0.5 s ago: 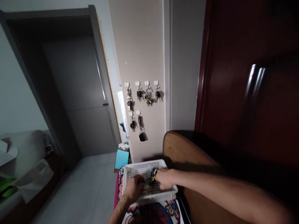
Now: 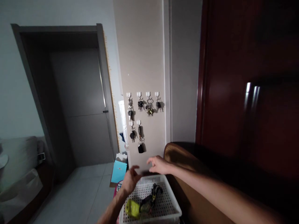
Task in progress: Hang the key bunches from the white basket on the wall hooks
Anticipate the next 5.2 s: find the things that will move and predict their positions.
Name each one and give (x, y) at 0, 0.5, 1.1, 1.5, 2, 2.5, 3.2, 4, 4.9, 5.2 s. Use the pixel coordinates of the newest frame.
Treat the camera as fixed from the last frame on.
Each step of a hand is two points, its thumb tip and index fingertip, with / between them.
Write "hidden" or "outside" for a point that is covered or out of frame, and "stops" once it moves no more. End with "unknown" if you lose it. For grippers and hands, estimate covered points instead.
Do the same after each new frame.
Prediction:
key bunch with silver clip: (131, 111) (131, 111) (130, 109) (128, 104) (126, 93) (135, 113) (138, 112) hidden hidden hidden
key bunch with brass charm: (149, 109) (149, 109) (149, 109) (149, 109) (149, 109) (149, 108) (148, 100) hidden hidden hidden
small dark-headed key bunch: (158, 105) (158, 105) (159, 104) (161, 96) (152, 108) (153, 104) (151, 90) hidden hidden hidden
round-headed black key bunch: (132, 135) (132, 135) (132, 135) (132, 135) (132, 135) (132, 135) (132, 135) (132, 135) (134, 133) (130, 127)
black key fob with strap: (141, 141) (141, 141) (141, 141) (141, 141) (141, 141) (141, 141) (141, 141) (141, 141) (146, 141) (146, 130)
left hand: (140, 176)/(140, 168) (140, 126)/(127, 112) (133, 114)/(129, 112) (131, 107)/(128, 106) (127, 94)/(125, 90) (138, 108)/(137, 109) (140, 104)/(141, 105) (141, 176)/(140, 174) (134, 133)/(135, 134) (129, 124)/(130, 125)
right hand: (151, 170)/(147, 164) (147, 122)/(153, 107) (156, 106)/(158, 104) (160, 97)/(160, 96) (148, 110)/(151, 108) (150, 106)/(151, 105) (148, 95)/(147, 93) (146, 171)/(144, 167) (142, 132)/(142, 135) (141, 124)/(141, 128)

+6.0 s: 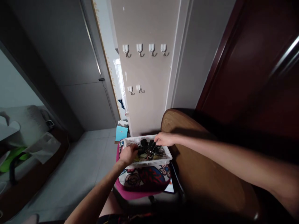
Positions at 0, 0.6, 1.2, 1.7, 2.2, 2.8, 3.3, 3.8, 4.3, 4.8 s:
left hand: (137, 151)/(139, 149) (136, 151)/(137, 151) (136, 152)/(137, 150) (148, 144)/(148, 145) (144, 139)/(144, 134) (145, 136)/(145, 138) (137, 145)/(139, 142) (136, 143)/(139, 141) (144, 134)/(146, 132) (142, 135)/(144, 131)
right hand: (158, 146)/(155, 146) (160, 157)/(157, 151) (161, 151)/(157, 151) (150, 142)/(146, 140) (150, 143)/(144, 141) (148, 141)/(146, 140) (153, 138)/(152, 140) (155, 141)/(154, 144) (149, 140)/(146, 140) (150, 134)/(150, 136)

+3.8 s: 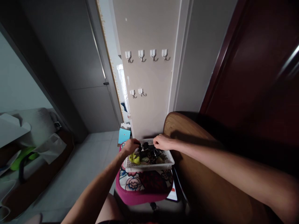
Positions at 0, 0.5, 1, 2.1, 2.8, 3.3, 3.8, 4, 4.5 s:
left hand: (137, 146)/(140, 144) (145, 137)/(146, 135) (143, 138)/(145, 134) (149, 142)/(148, 141) (148, 135)/(148, 133) (142, 131)/(140, 127) (144, 129)/(144, 129) (145, 128)/(144, 126) (145, 122)/(146, 119)
right hand: (156, 145)/(155, 148) (150, 144)/(147, 143) (151, 137)/(151, 139) (149, 131)/(149, 132) (148, 137)/(144, 132) (150, 131)/(146, 129) (150, 137)/(146, 135) (151, 139)/(147, 138) (148, 128)/(148, 128)

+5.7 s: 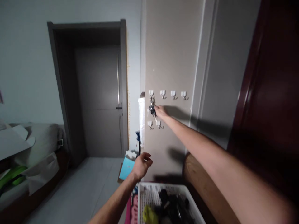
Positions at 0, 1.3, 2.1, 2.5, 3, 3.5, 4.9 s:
compact black key bunch: hidden hidden hidden hidden hidden (172, 177) (173, 144)
left hand: (151, 162)/(151, 157) (155, 180)/(156, 183) (154, 195)/(156, 191) (162, 198)/(161, 191) (159, 200)/(159, 194) (166, 176)/(166, 170) (171, 143)/(168, 138)
right hand: (155, 107)/(154, 110) (175, 208)/(168, 199) (180, 203)/(172, 200) (187, 201)/(179, 200) (188, 205)/(179, 203) (176, 182)/(166, 174) (172, 136)/(170, 139)

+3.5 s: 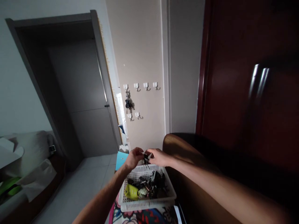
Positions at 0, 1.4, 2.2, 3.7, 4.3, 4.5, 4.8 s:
compact black key bunch: (146, 157) (142, 130) (138, 96) stops
small dark-headed key bunch: hidden hidden hidden hidden (147, 164) (149, 150) (149, 112)
left hand: (143, 158)/(143, 154) (143, 130)/(142, 126) (133, 129)/(134, 126) (147, 181)/(149, 176) (145, 169)/(146, 172) (145, 161)/(146, 161) (148, 131)/(149, 127)
right hand: (151, 162)/(145, 157) (144, 124)/(144, 127) (140, 91)/(140, 93) (161, 185)/(157, 183) (149, 160)/(150, 161) (149, 144)/(151, 146) (150, 107)/(150, 108)

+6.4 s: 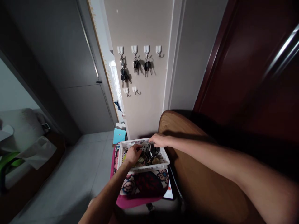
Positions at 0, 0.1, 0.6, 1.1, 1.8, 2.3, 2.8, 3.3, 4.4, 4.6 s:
black key fob with strap: hidden hidden hidden (156, 152) (156, 152) (156, 152) (156, 150) (155, 160) stops
left hand: (140, 151)/(142, 148) (140, 151)/(142, 148) (143, 156)/(145, 151) (138, 146)/(138, 147) (133, 143)/(131, 142) (133, 144)/(131, 142) (133, 145)/(133, 143) (136, 147)/(137, 145) (133, 149)/(135, 146) (134, 149)/(138, 145)
right hand: (156, 146)/(150, 145) (156, 147)/(151, 147) (149, 152)/(154, 153) (153, 144)/(149, 143) (151, 155)/(144, 147) (152, 150)/(148, 149) (153, 147)/(147, 147) (148, 148)/(147, 147) (146, 125)/(146, 126) (147, 126)/(147, 128)

